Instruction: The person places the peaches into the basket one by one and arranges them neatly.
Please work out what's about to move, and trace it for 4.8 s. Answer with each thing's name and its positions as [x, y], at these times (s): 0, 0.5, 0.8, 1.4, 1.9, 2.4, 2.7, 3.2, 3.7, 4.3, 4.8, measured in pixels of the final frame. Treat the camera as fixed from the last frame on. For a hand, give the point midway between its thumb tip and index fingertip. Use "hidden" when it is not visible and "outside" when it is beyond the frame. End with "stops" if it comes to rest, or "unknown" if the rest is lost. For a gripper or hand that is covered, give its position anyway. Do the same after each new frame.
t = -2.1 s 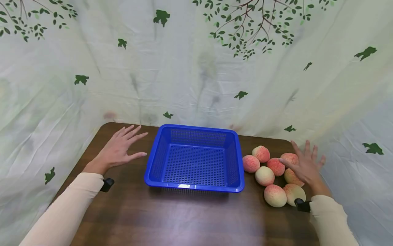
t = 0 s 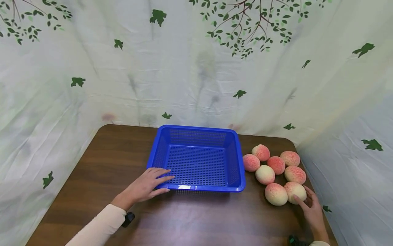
pale cream peach with a pink blush: [295, 193] [295, 193] [295, 193] [295, 192] [301, 192] [303, 188] [300, 180] [285, 162] [262, 149] [233, 136] [212, 135]
left hand: [166, 185] [164, 185] [161, 185] stops
right hand: [295, 189] [293, 189] [292, 189] [292, 189] [297, 189] [300, 185] [296, 177] [281, 159] [258, 145] [229, 134] [209, 133]

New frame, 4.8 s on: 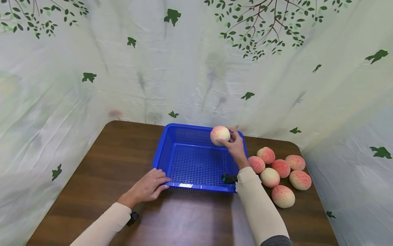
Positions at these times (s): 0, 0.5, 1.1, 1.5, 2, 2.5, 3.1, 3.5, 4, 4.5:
pale cream peach with a pink blush: [220, 135] [204, 137] [188, 142] [181, 145] stops
right hand: [216, 133] [200, 135] [184, 140] [177, 144] [173, 142] [176, 142] [197, 135] [216, 136] [248, 144] [273, 161]

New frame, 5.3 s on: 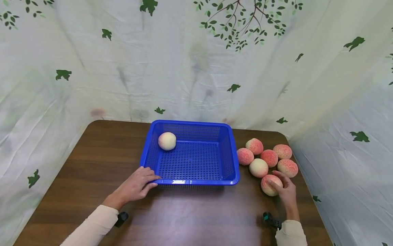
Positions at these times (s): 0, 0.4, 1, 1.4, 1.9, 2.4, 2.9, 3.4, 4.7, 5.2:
pink and cream peach: [271, 185] [271, 185] [272, 185] [275, 182] [274, 168] [259, 153] [242, 141] [216, 132] [186, 142] [183, 141]
right hand: [266, 175] [264, 178] [265, 180] [270, 176] [268, 163] [253, 148] [237, 136] [212, 129] [181, 140] [180, 140]

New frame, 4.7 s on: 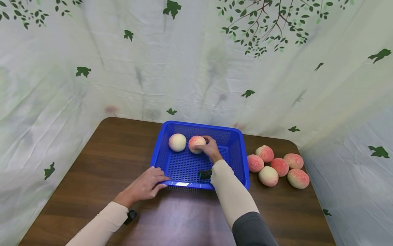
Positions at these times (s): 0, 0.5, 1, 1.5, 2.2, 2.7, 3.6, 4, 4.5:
right hand: [192, 142] [190, 142] [193, 139] [209, 132] [245, 139] [264, 158] [265, 171] [262, 173] [262, 174]

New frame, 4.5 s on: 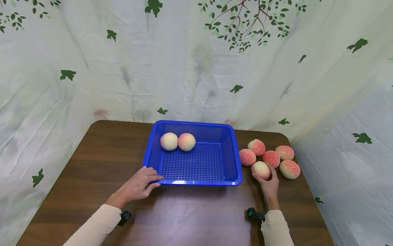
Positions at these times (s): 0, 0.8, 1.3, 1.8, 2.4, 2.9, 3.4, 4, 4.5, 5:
small cream peach with a pink side: [260, 171] [263, 163] [254, 151] [239, 143] [218, 136] [209, 139] [206, 144] stops
right hand: [254, 168] [258, 160] [250, 147] [234, 139] [214, 133] [204, 137] [200, 142] [197, 142] [200, 136] [217, 132]

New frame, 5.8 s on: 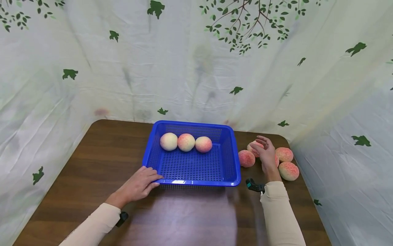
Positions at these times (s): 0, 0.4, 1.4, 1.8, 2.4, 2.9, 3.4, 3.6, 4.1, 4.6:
large red-speckled peach: [289, 171] [289, 171] [288, 171] [289, 171] [294, 174] [286, 169] [269, 163] [262, 161] [238, 153] [209, 149]
right hand: [249, 139] [268, 144] [285, 167] [285, 169] [291, 171] [283, 166] [266, 159] [258, 157] [234, 150] [203, 146]

